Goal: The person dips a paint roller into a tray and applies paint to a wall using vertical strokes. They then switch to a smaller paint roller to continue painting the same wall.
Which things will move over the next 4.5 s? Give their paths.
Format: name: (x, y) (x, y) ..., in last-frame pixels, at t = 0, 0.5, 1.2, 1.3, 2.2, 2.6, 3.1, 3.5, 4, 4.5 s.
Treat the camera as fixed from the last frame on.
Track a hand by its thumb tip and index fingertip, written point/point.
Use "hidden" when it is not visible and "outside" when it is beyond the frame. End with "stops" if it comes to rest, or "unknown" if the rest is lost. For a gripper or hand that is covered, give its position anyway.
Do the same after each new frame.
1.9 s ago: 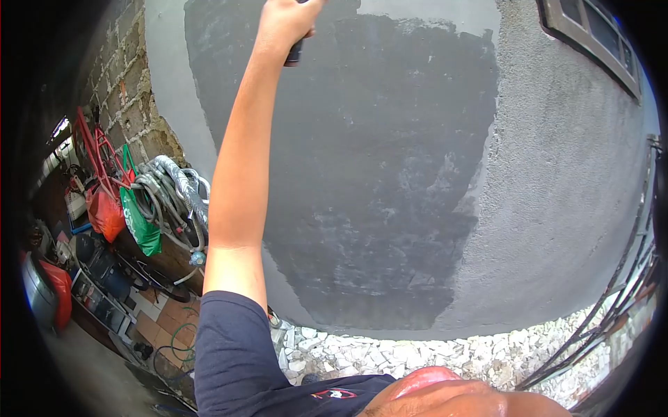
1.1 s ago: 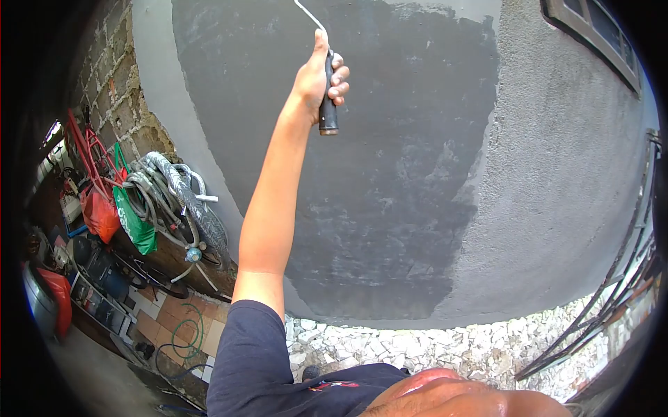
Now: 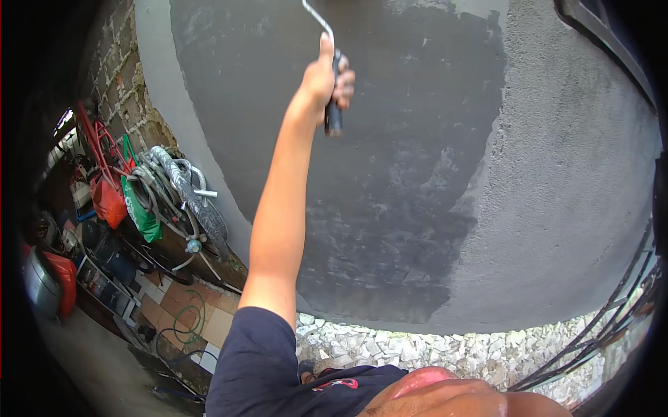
paint roller with black handle: (335, 52) (355, 66) outside (332, 11) (356, 17) (353, 36) (363, 97) (370, 223) (387, 233) (413, 95)
left hand: (323, 30)/(342, 66) (341, 42)/(361, 77) outside/(348, 3) outside outside/(362, 30) outside/(354, 4) (359, 95)/(371, 132) (364, 230)/(380, 254) (365, 283)/(378, 279) (310, 335)/(311, 344)
right hand: (425, 367)/(423, 377) (431, 366)/(429, 375) (439, 364)/(439, 372) (439, 363)/(438, 371) (434, 372)/(432, 382) (439, 368)/(437, 376) (425, 354)/(426, 362) (394, 295)/(391, 287) (386, 284)/(392, 276) (423, 151)/(428, 116)

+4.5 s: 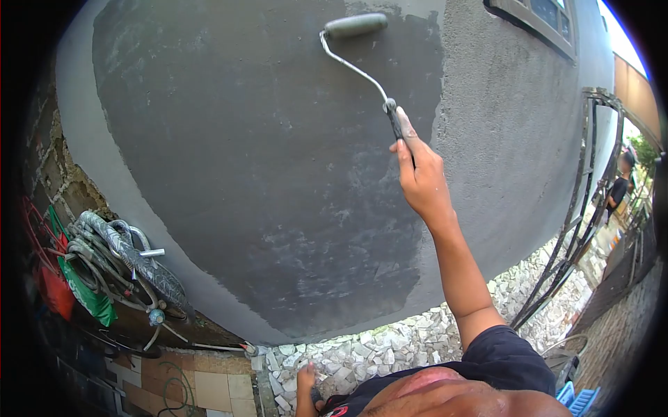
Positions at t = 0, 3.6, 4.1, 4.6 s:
right hand: (402, 146)/(401, 114) outside outside unknown

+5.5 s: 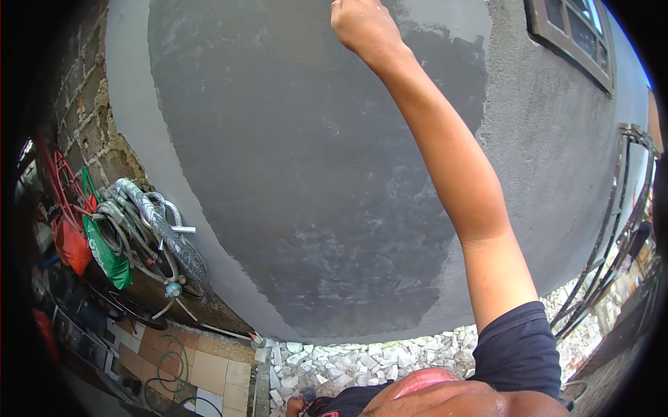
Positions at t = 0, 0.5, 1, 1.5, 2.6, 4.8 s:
paint roller with black handle: hidden hidden (365, 9) hidden (420, 40) (431, 99)
left hand: (304, 391)/(308, 399) (302, 395)/(306, 402) (294, 395)/(299, 402) (305, 377)/(306, 384) (314, 370)/(313, 376) unknown
right hand: outside (336, 6)/outside (369, 6)/outside outside (426, 86)/(432, 41) (432, 140)/(455, 106)

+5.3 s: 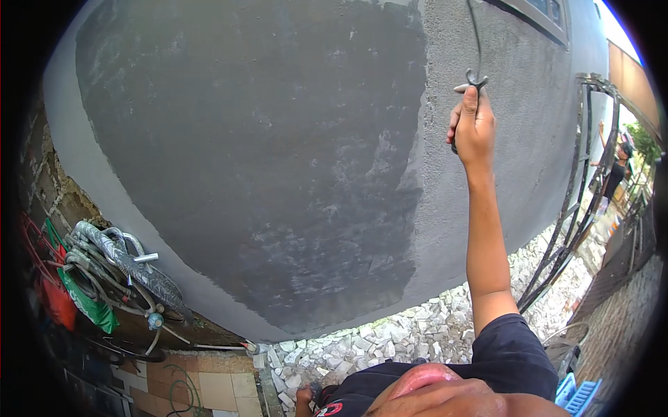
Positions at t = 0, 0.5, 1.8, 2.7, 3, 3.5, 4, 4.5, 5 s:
paint roller with black handle: (477, 78) (441, 85) (413, 29) (408, 35) (408, 42) (410, 31) (379, 88) (373, 75) (370, 54)
right hand: (465, 87)/(453, 95) (441, 101)/(450, 117) (407, 46)/(420, 60) (403, 55)/(414, 69) (404, 58)/(415, 73) (407, 48)/(417, 61) (376, 112)/(388, 121) (368, 89)/(381, 100) (366, 74)/(379, 87)

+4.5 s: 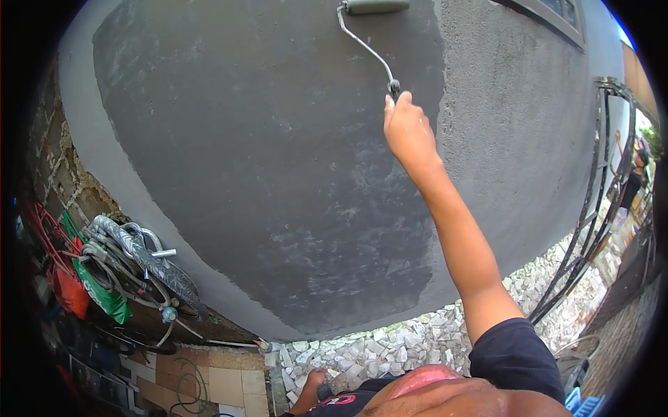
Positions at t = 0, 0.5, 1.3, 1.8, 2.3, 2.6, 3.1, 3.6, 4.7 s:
paint roller with black handle: (391, 80) (387, 60) (373, 30) (362, 12) outside outside (431, 13) outside (417, 22)
right hand: (386, 94)/(399, 105) (384, 80)/(397, 92) unknown

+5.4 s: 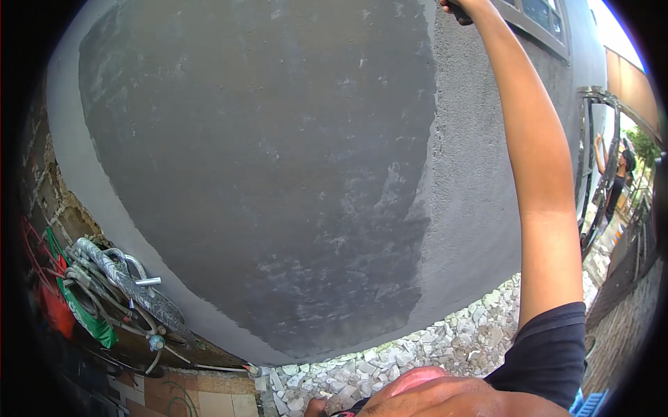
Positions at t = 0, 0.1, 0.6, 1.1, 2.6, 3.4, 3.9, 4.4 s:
paint roller with black handle: (459, 14) (453, 9) (437, 16) (419, 34) (407, 28) (466, 28) (465, 40) (461, 26)
left hand: (329, 398)/(327, 405) (329, 397)/(327, 404) (332, 387)/(330, 395) (335, 391)/(329, 395) (334, 388)/(332, 396) (322, 387)/(317, 394) (334, 383)/(329, 390) (339, 388)/(335, 395)
right hand: outside outside (427, 18)/(443, 35) (411, 39)/(422, 60) (403, 32)/(412, 42) outside/(450, 10) (460, 45)/(469, 59) outside/(437, 1)

